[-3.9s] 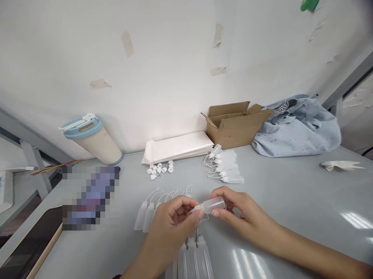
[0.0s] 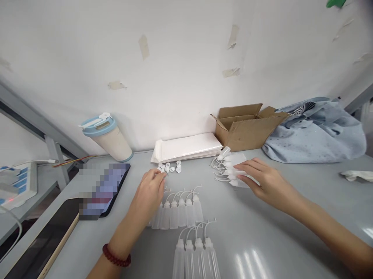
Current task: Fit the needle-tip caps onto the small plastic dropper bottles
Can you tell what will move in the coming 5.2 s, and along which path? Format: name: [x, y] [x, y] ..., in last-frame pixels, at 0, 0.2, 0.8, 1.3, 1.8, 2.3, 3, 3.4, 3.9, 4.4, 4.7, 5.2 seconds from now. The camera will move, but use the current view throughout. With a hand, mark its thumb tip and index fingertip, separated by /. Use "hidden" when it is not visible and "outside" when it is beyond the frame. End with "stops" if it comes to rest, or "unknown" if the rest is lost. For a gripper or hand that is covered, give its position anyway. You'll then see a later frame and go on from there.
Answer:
translucent dropper bottle: [212, 260] [212, 260] [212, 260] [214, 251] [220, 221] [217, 221] [222, 224] [222, 224] [221, 223] [223, 224] [225, 228] [228, 228]
white needle-tip cap: hidden [161, 176] [173, 183] [194, 200] [202, 205] [207, 209] [208, 207] [206, 205] [206, 205] [210, 210] [211, 213] [212, 213]
left hand: [162, 179]/[167, 177] [160, 180]/[164, 182] [174, 185]/[175, 176] [196, 203]/[199, 201] [205, 206]/[203, 202] [210, 212]/[205, 200] [206, 203]/[203, 202] [206, 206]/[205, 202] [207, 205]/[206, 202] [212, 214]/[211, 209] [213, 218]/[212, 213] [215, 216]/[214, 213]
right hand: [241, 174]/[235, 170] [243, 176]/[238, 175] [238, 196]/[234, 196] outside/[219, 274] [228, 232]/[220, 238] [230, 236]/[226, 242] [222, 218]/[230, 222] [222, 218]/[230, 221] [222, 218]/[230, 222] [216, 233]/[223, 218] [217, 220]/[217, 226] [220, 211]/[219, 219]

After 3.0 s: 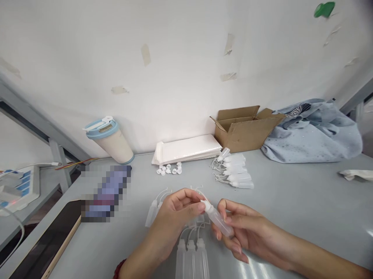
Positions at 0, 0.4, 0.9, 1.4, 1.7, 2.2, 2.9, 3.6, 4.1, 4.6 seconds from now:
translucent dropper bottle: [221, 222] [221, 222] [221, 221] [223, 222] [225, 226] [227, 226] [227, 231] [224, 214] stops
white needle-tip cap: [207, 206] [206, 204] [206, 205] [210, 209] [211, 212] [212, 212] [212, 221] [211, 214] stops
left hand: [206, 202]/[203, 202] [206, 206]/[205, 201] [207, 204]/[206, 202] [212, 212]/[211, 209] [213, 217]/[212, 212] [214, 215]/[214, 212] [215, 218]/[213, 229] [216, 218]/[217, 224] [216, 216]/[215, 241] [216, 217]/[212, 240]
right hand: [222, 216]/[229, 221] [222, 217]/[229, 219] [222, 216]/[230, 221] [216, 231]/[223, 217] [217, 218]/[217, 225] [219, 210]/[219, 218] [219, 217]/[219, 219] [222, 212]/[217, 221] [226, 215]/[216, 215] [227, 210]/[217, 214]

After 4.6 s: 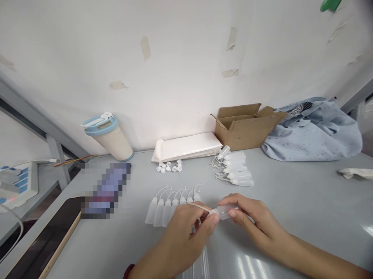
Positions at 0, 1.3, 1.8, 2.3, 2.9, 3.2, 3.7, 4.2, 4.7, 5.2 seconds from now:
translucent dropper bottle: [226, 212] [227, 219] [229, 222] [229, 192] [239, 188] [238, 187] [241, 191] stops
white needle-tip cap: [214, 213] [216, 221] [220, 224] [217, 191] [229, 187] stops
translucent dropper bottle: [198, 198] [198, 198] [198, 198] [198, 198] [198, 198] [198, 198] [199, 206] [211, 194] [218, 213] [221, 211]
white needle-tip cap: hidden hidden hidden hidden [165, 174] [165, 179] [183, 184] [190, 190] [205, 200] [208, 206]
left hand: [217, 214]/[212, 237] [215, 219]/[207, 246] [220, 233]/[214, 239] [166, 176]/[170, 172] [157, 177]/[169, 173] [163, 178]/[170, 178] [179, 184]/[186, 185] [190, 190]/[192, 186] [206, 199]/[206, 196] [209, 208]/[211, 204]
right hand: [227, 207]/[218, 211] [229, 216]/[220, 220] [220, 210]/[235, 232] [230, 194]/[223, 191] [255, 191]/[241, 195] [249, 191]/[237, 195] [208, 226]/[197, 213] [216, 208]/[209, 207] [223, 227]/[223, 236] [223, 208]/[227, 218]

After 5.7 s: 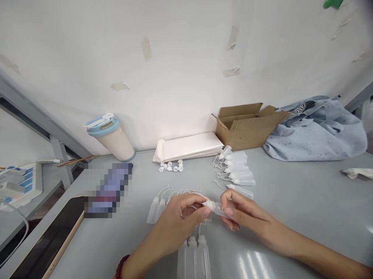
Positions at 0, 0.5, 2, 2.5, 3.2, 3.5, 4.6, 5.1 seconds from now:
translucent dropper bottle: [221, 210] [225, 210] [227, 209] [228, 210] [225, 207] [243, 168] hidden hidden
white needle-tip cap: [209, 205] [211, 207] [215, 212] [215, 213] [214, 207] [230, 164] hidden hidden
white needle-tip cap: hidden hidden hidden hidden hidden [161, 169] [156, 180] [161, 179]
left hand: [212, 209]/[215, 209] [213, 210]/[217, 207] [217, 218]/[216, 226] [216, 210]/[213, 237] [208, 207]/[206, 218] [159, 172]/[163, 169] [159, 179]/[159, 179] [164, 179]/[162, 179]
right hand: [224, 204]/[228, 215] [226, 203]/[229, 214] [227, 202]/[227, 222] [231, 216]/[221, 207] [225, 198]/[226, 216] [243, 169]/[234, 164] [248, 187]/[246, 185] [251, 190]/[241, 191]

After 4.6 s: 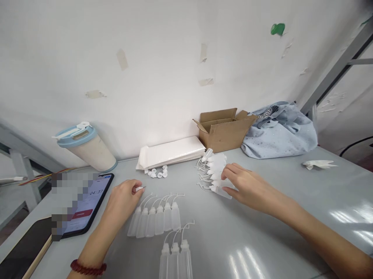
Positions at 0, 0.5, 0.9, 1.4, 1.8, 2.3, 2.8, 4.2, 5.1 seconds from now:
translucent dropper bottle: [223, 193] [221, 191] [215, 200] [220, 189] [226, 195] [223, 187] [223, 186] [226, 189] [226, 189]
white needle-tip cap: [213, 188] [213, 191] [214, 190] [216, 188] [221, 196] [216, 188] stops
translucent dropper bottle: [186, 261] [186, 261] [186, 261] [186, 261] [186, 261] [186, 261] [186, 261] [198, 227] [197, 216]
white needle-tip cap: [139, 188] [144, 187] [157, 185] [162, 186] [163, 186] [163, 186] [163, 186] [179, 203] [190, 210]
left hand: [142, 187]/[142, 187] [147, 187]/[145, 187] [159, 185]/[159, 183] [165, 187]/[163, 186] [164, 188]/[163, 187] [165, 188]/[164, 187] [166, 188]/[164, 187] [181, 199]/[182, 198] [190, 209]/[194, 209]
right hand: [227, 186]/[225, 184] [230, 189]/[222, 191] [219, 201]/[217, 208] [230, 195]/[228, 203] [242, 193]/[231, 197] [231, 185]/[226, 184] [228, 182]/[230, 188] [201, 243]/[199, 238] [207, 223]/[192, 224]

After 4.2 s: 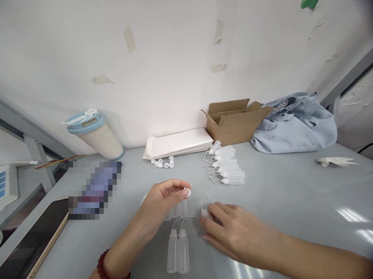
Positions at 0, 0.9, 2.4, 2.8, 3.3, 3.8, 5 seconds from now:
translucent dropper bottle: [206, 216] [206, 206] [213, 207] [214, 205] [210, 199] [213, 196] [213, 201]
white needle-tip cap: [188, 192] [199, 200] [202, 202] [201, 201] [197, 199] [200, 198] [202, 202]
left hand: [190, 189]/[191, 188] [199, 199]/[203, 199] [200, 197]/[204, 205] [202, 200]/[205, 201] [201, 197]/[205, 200] [202, 198]/[201, 194] [203, 199]/[201, 223]
right hand: [209, 232]/[206, 227] [216, 213]/[200, 214] [209, 198]/[217, 206] [208, 196]/[211, 194] [207, 205]/[204, 197] [209, 197]/[203, 195] [213, 205]/[204, 198]

